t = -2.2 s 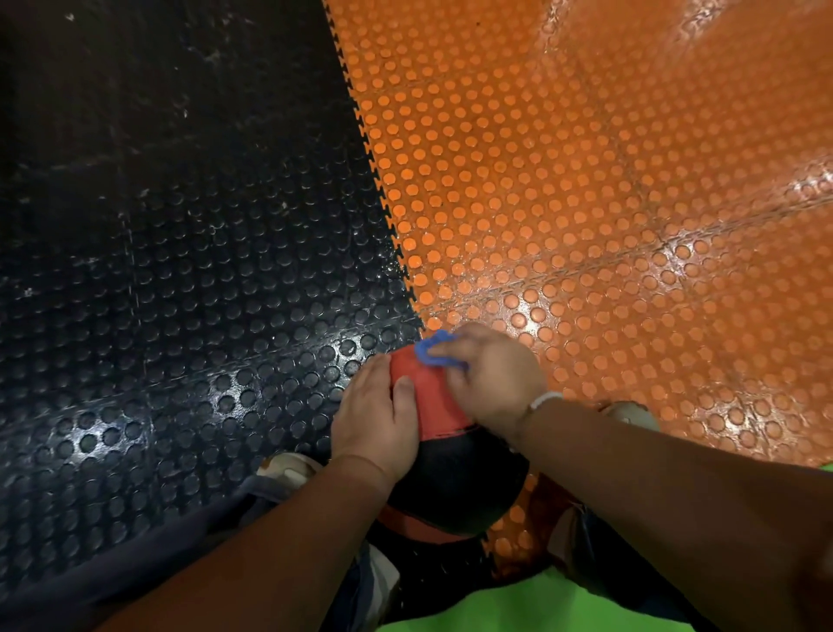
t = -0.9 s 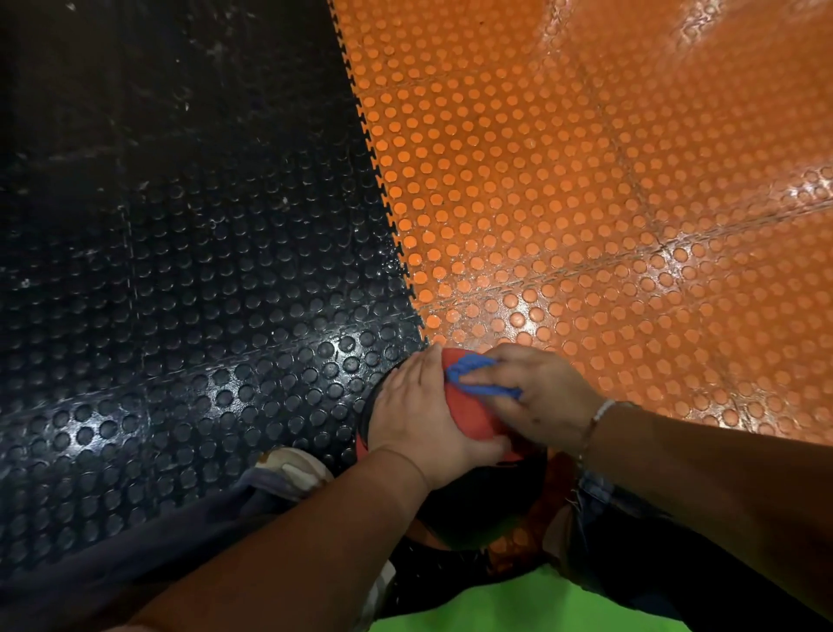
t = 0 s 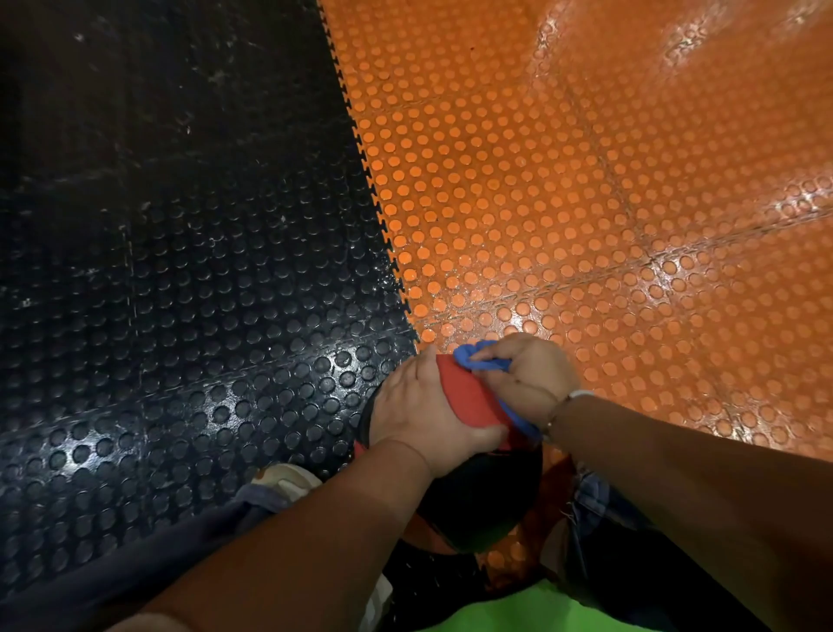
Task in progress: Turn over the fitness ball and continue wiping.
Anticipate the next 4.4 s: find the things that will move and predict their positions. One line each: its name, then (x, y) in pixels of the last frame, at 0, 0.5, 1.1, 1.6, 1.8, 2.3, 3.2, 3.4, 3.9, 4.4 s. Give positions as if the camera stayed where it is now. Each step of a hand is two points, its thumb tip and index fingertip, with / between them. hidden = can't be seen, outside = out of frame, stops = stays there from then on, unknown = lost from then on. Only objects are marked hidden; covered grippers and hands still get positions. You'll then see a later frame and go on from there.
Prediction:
red and black 4 kg medicine ball: (450, 455) (451, 473) (469, 481) (472, 480) (464, 443) (440, 405) (446, 412) (448, 412) (452, 422) (462, 417)
blue cloth towel: (495, 377) (509, 409) (522, 402) (565, 446) (560, 428) (444, 352) (437, 339) (517, 351) (559, 404) (494, 330)
left hand: (504, 422)/(429, 330) (399, 388)/(374, 377) (426, 410)/(410, 385) (396, 408)/(433, 447) (393, 367)/(397, 390) (397, 348)/(397, 322) (402, 360)/(408, 330) (401, 364)/(408, 332) (369, 393)/(355, 409) (494, 426)/(411, 324)
right hand: (474, 367)/(465, 357) (471, 373)/(471, 373) (492, 378)/(497, 385) (506, 397)/(514, 417) (528, 367)/(520, 397) (436, 374)/(421, 376) (431, 351)/(420, 347) (480, 311)/(486, 322) (531, 356)/(544, 368) (483, 342)/(472, 337)

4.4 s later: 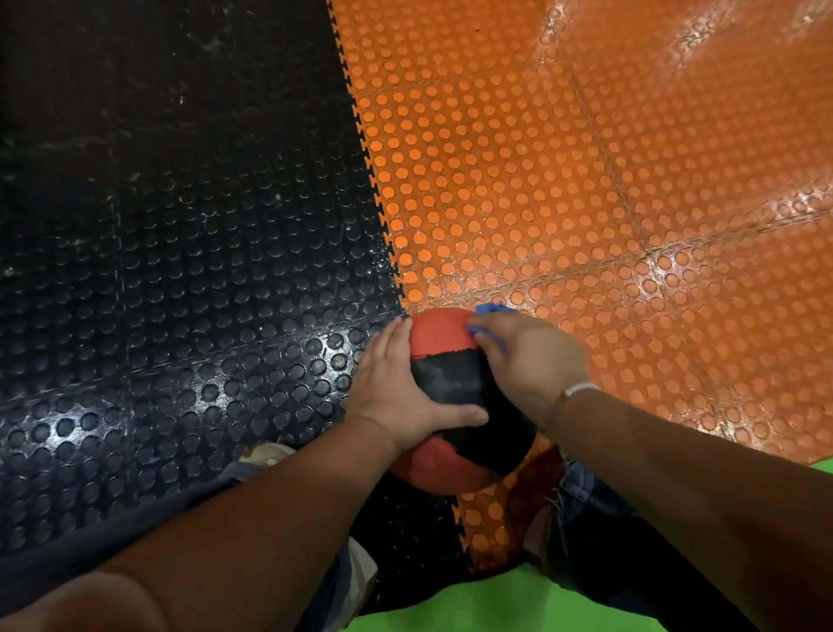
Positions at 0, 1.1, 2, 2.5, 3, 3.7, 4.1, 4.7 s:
red and black 4 kg medicine ball: (453, 401) (462, 389) (470, 361) (474, 359) (479, 357) (472, 346) (476, 337) (474, 338)
blue cloth towel: (488, 315) (514, 325) (499, 292) (485, 277) (498, 279) (518, 282) (520, 272) (549, 287)
left hand: (484, 411)/(405, 307) (508, 379)/(411, 300) (500, 390)/(459, 270) (514, 378)/(451, 268) (508, 396)/(461, 269) (501, 369)/(429, 268) (508, 340)/(434, 258) (507, 350)/(427, 261)
right hand: (476, 327)/(466, 322) (502, 297)/(487, 292) (479, 272)/(470, 267) (475, 278)/(471, 237) (493, 268)/(484, 257) (507, 266)/(500, 257) (510, 263)/(503, 257) (546, 272)/(541, 268)

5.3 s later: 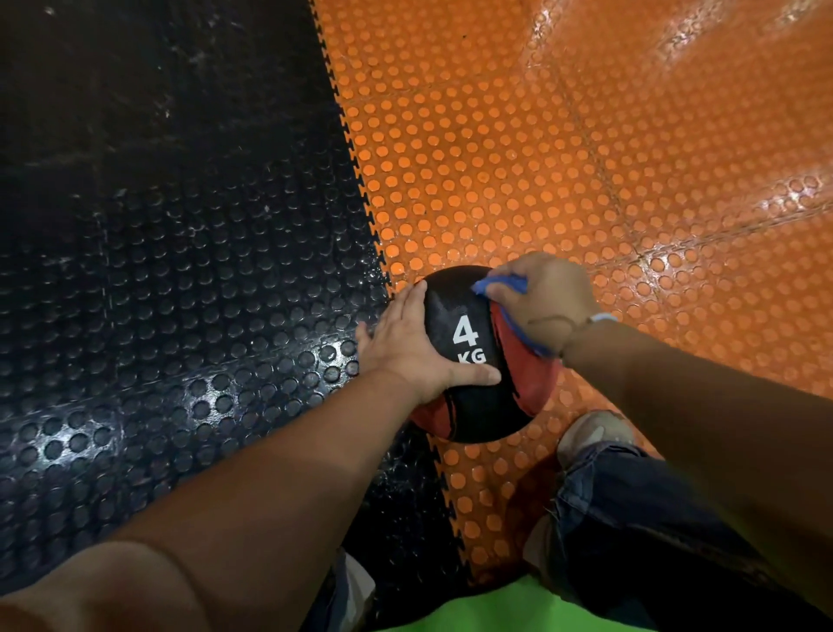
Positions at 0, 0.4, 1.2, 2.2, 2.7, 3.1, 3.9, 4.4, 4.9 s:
blue cloth towel: (505, 295) (493, 282) (539, 331) (416, 297) (459, 296) (441, 298) (451, 297) (420, 314) (432, 313)
left hand: (499, 374)/(422, 276) (500, 372)/(426, 273) (507, 393)/(435, 274) (418, 296)/(418, 280) (466, 305)/(471, 279) (438, 285)/(442, 271) (464, 296)/(468, 265) (442, 282)/(439, 268) (460, 306)/(460, 297)
right hand: (488, 280)/(486, 271) (482, 266)/(481, 262) (491, 290)/(496, 297) (511, 304)/(492, 283) (482, 285)/(473, 263) (487, 284)/(473, 260) (489, 278)/(476, 262) (483, 278)/(469, 259) (492, 278)/(477, 260)

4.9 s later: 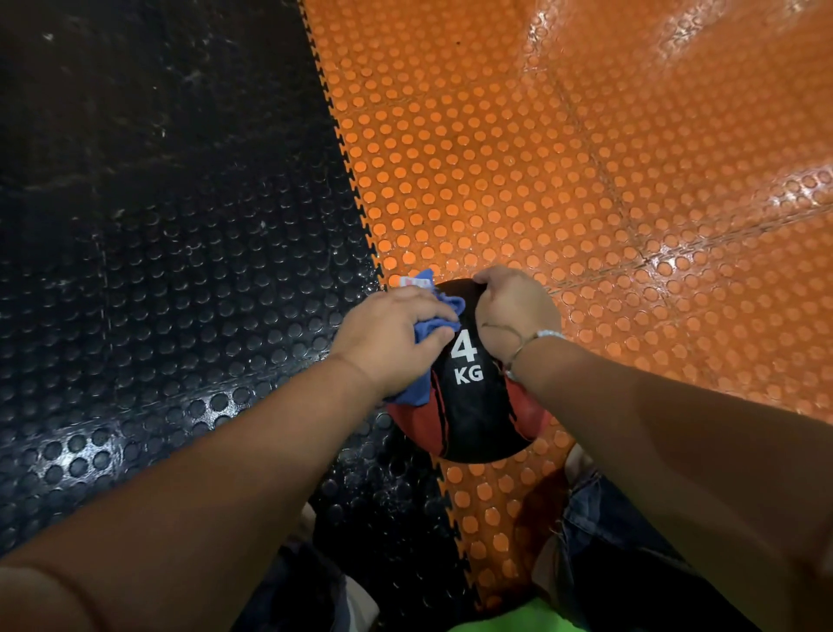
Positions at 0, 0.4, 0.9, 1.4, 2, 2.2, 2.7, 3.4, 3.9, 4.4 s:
red and black 4 kg medicine ball: (470, 370) (469, 368) (469, 364) (471, 361) (480, 357) (467, 350) (465, 354) (465, 354) (465, 357) (461, 360)
blue cloth towel: (427, 332) (438, 331) (408, 319) (428, 332) (445, 338) (434, 331) (441, 346) (428, 360) (461, 371) (540, 363)
left hand: (455, 325)/(455, 314) (461, 321)/(466, 305) (418, 298)/(418, 290) (437, 332)/(438, 320) (465, 348)/(467, 336) (452, 336)/(454, 326) (459, 366)/(469, 351) (453, 378)/(455, 360) (420, 303)/(468, 324) (460, 405)/(467, 269)
right hand: (489, 292)/(473, 273) (486, 288)/(470, 269) (490, 283)/(473, 267) (492, 275)/(477, 264) (516, 273)/(498, 269) (495, 271)/(495, 279) (489, 275)/(485, 274) (496, 275)/(495, 282) (425, 359)/(470, 312) (550, 332)/(554, 291)

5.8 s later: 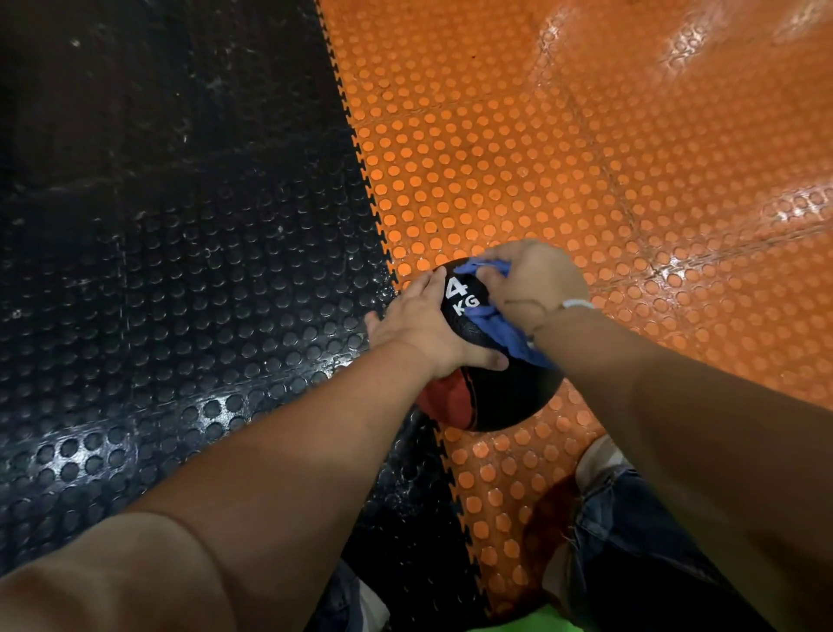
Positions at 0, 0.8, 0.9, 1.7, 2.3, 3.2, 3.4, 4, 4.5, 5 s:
red and black 4 kg medicine ball: (484, 347) (477, 346) (471, 344) (467, 332) (478, 330) (476, 383) (490, 400) (499, 399) (503, 416) (502, 421)
blue cloth towel: (498, 319) (524, 318) (511, 320) (537, 337) (505, 321) (486, 331) (551, 346) (558, 367) (515, 330) (508, 330)
left hand: (508, 363)/(441, 263) (488, 275)/(464, 247) (469, 269)/(467, 247) (458, 255)/(451, 239) (492, 246)/(480, 232) (501, 383)/(415, 306) (530, 432)/(449, 319) (546, 422)/(459, 310) (556, 455)/(468, 338) (553, 468)/(473, 345)
right hand: (487, 259)/(476, 250) (504, 267)/(506, 277) (489, 279)/(498, 268) (544, 302)/(545, 289) (494, 338)/(497, 316) (490, 344)/(477, 319) (547, 329)/(536, 319) (534, 300)/(521, 298) (501, 313)/(490, 312) (493, 322)/(485, 319)

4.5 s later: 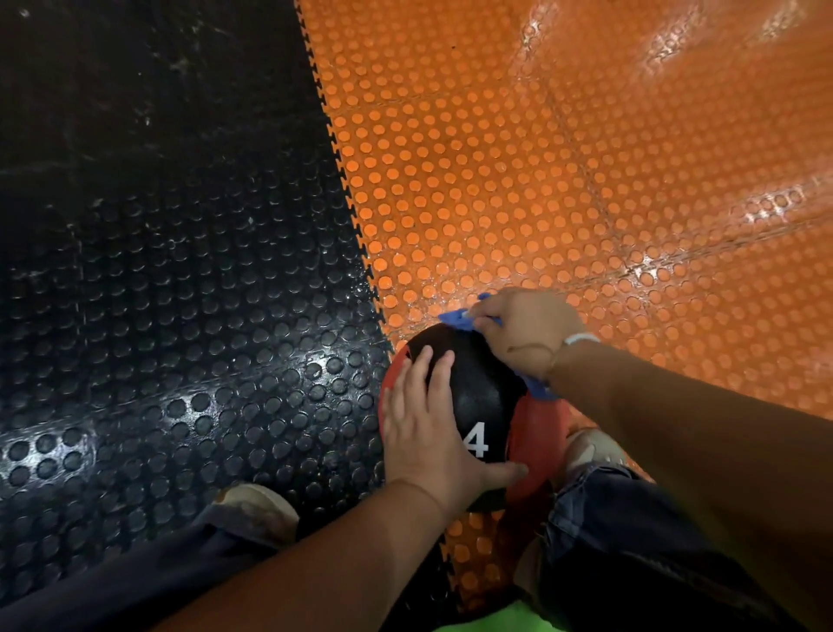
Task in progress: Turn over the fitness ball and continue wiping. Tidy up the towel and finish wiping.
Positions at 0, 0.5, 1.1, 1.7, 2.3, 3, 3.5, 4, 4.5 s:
red and black 4 kg medicine ball: (474, 417) (473, 422) (474, 411) (445, 396) (396, 356) (398, 352) (399, 353) (401, 353) (396, 363)
blue cloth towel: (488, 328) (481, 329) (564, 350) (530, 360) (419, 272) (459, 320) (434, 312) (461, 325) (503, 315)
left hand: (525, 456)/(439, 337) (523, 468)/(444, 345) (506, 414)/(458, 343) (364, 342)/(408, 367) (387, 289)/(386, 267) (382, 277)/(378, 261) (369, 277)/(366, 263) (382, 282)/(377, 268) (382, 293)/(378, 276)
right hand: (474, 312)/(464, 310) (466, 320)/(459, 317) (522, 298)/(512, 314) (467, 308)/(483, 326) (420, 284)/(393, 241) (463, 322)/(440, 286) (443, 368)/(415, 329) (462, 330)/(453, 294) (491, 251)/(495, 279)

